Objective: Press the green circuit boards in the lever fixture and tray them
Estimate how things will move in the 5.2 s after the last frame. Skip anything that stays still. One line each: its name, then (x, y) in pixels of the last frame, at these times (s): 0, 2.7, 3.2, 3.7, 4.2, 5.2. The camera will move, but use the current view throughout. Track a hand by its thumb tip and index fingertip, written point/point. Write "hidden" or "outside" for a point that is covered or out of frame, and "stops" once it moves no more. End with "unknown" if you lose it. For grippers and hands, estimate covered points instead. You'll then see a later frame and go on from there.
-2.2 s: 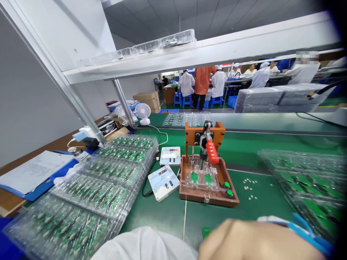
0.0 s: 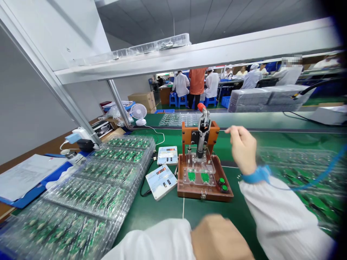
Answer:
small green circuit board: hidden hidden (213, 217) (211, 233) (207, 232) (191, 176)
small green circuit board: hidden hidden (221, 219) (219, 230) (218, 188) (207, 177)
right hand: (231, 127)/(223, 133) (284, 146)/(287, 147) (281, 137)/(286, 149) (221, 249)/(209, 227) (217, 199)/(213, 192) (206, 182)/(204, 178)

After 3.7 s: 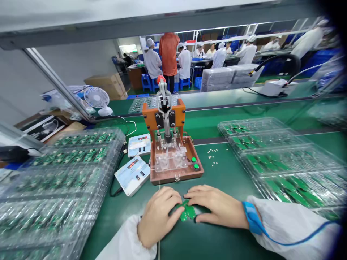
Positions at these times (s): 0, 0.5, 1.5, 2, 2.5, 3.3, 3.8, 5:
red-handled fixture lever: (161, 80) (161, 80) (161, 80) (161, 80) (161, 80) (151, 121) (163, 133) (166, 128)
small green circuit board: (184, 214) (181, 213) (162, 164) stops
small green circuit board: (190, 211) (186, 172) (176, 163) (175, 164) (168, 166) (168, 166) (168, 166) hidden
left hand: (182, 205)/(182, 206) (183, 224)/(183, 215) (162, 169)/(163, 164) (164, 166)/(164, 164) (172, 182)/(175, 182) (192, 202)/(194, 195) (191, 196)/(193, 194) (145, 178)/(143, 149)
right hand: (193, 224)/(182, 208) (188, 182)/(184, 175) (178, 166)/(176, 163) (178, 167)/(176, 166) (181, 89)/(178, 85) (165, 127)/(139, 108) (169, 150)/(158, 139) (170, 151)/(159, 140)

